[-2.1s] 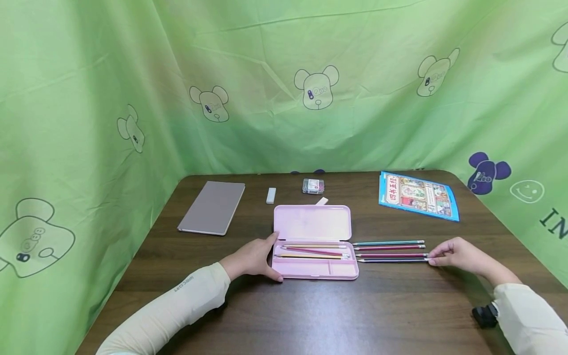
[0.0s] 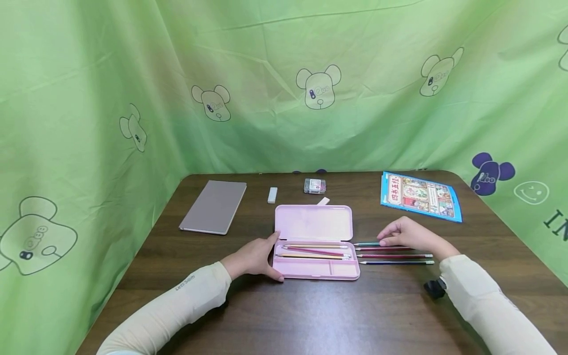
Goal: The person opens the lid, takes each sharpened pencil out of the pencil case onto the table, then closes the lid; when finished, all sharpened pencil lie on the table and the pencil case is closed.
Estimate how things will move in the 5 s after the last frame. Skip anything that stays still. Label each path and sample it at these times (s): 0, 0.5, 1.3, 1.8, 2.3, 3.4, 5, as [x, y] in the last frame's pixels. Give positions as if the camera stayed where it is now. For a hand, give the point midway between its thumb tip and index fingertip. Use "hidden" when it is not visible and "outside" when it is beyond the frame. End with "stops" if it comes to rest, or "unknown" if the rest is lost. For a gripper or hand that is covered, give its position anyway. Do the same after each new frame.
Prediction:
red pencil: [314, 251] [314, 251] [314, 251] [314, 252] [318, 250] [352, 246] [396, 266]
right hand: [384, 244] [362, 247] [348, 258] [349, 259] [350, 257] [384, 247] [434, 269]

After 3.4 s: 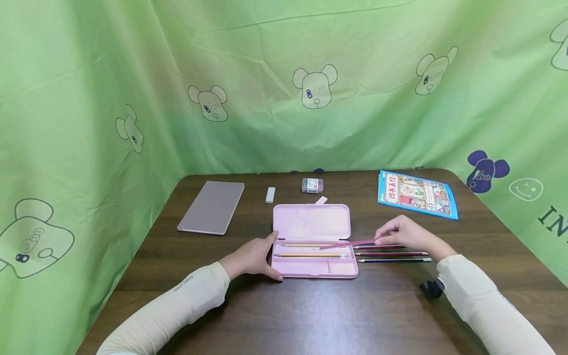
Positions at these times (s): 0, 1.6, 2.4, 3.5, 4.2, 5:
red pencil: [350, 245] [393, 263] stops
right hand: [382, 245] [431, 267] [426, 261] [383, 248] [354, 250] [348, 256]

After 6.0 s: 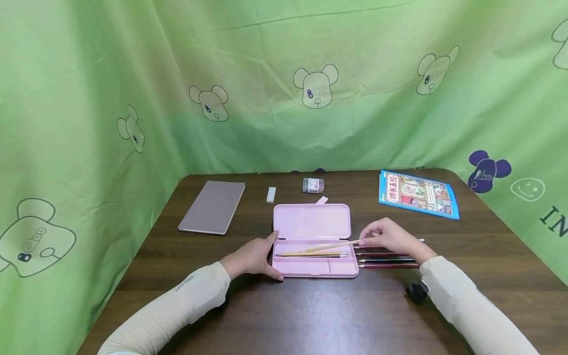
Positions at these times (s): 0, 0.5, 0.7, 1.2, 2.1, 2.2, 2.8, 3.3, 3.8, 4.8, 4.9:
tan pencil: [331, 247] [350, 244] [359, 244] [386, 248] [395, 271] stops
right hand: [366, 246] [386, 243] [395, 244] [420, 250] [437, 271] [436, 272] [435, 267] [414, 255] [386, 249] [348, 253] [347, 255]

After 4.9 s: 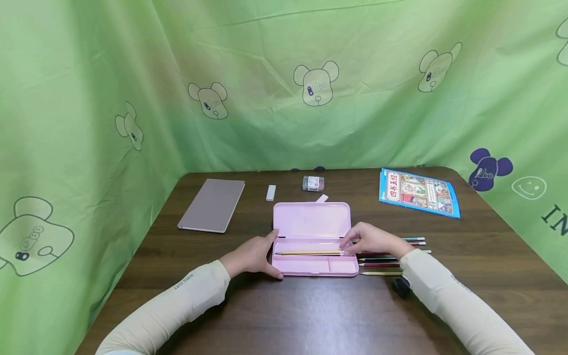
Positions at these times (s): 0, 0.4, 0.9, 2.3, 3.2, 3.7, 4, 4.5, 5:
yellow pencil: [312, 253] [313, 253] [313, 252] [370, 257] [400, 282] [399, 287] [396, 291] stops
right hand: [347, 254] [348, 256] [349, 255] [411, 258] [445, 281] [444, 280] [440, 270] [423, 259] [404, 256]

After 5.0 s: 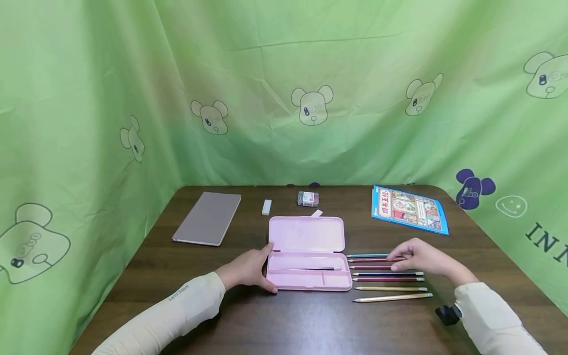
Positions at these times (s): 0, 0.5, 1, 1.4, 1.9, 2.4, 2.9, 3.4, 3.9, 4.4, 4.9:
black pencil: [308, 269] [308, 269] [308, 269] [308, 269] [309, 268] [312, 260] [331, 256] [353, 258] [380, 272] [396, 297] [395, 303]
right hand: [396, 267] [375, 264] [353, 263] [343, 268] [342, 271] [350, 259] [372, 256] [397, 260] [427, 274] [447, 297] [445, 305]

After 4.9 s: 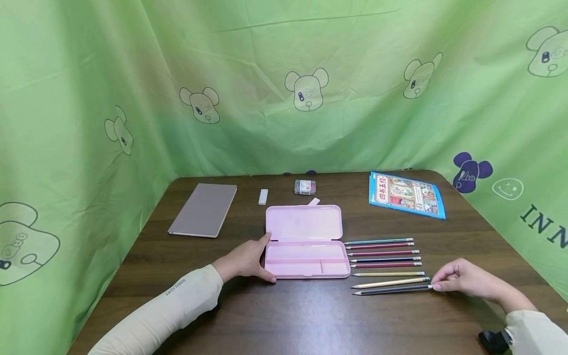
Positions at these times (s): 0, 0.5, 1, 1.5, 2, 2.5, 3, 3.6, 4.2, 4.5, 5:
pink pencil case: [306, 246] [306, 246] [306, 246] [306, 246] [306, 246] [306, 246] [306, 246] [306, 246] [308, 250] [307, 256] [307, 261]
right hand: [442, 291] [438, 284] [420, 272] [398, 256] [376, 243] [359, 232] [347, 218] [348, 219] [355, 226] [355, 235] [354, 255]

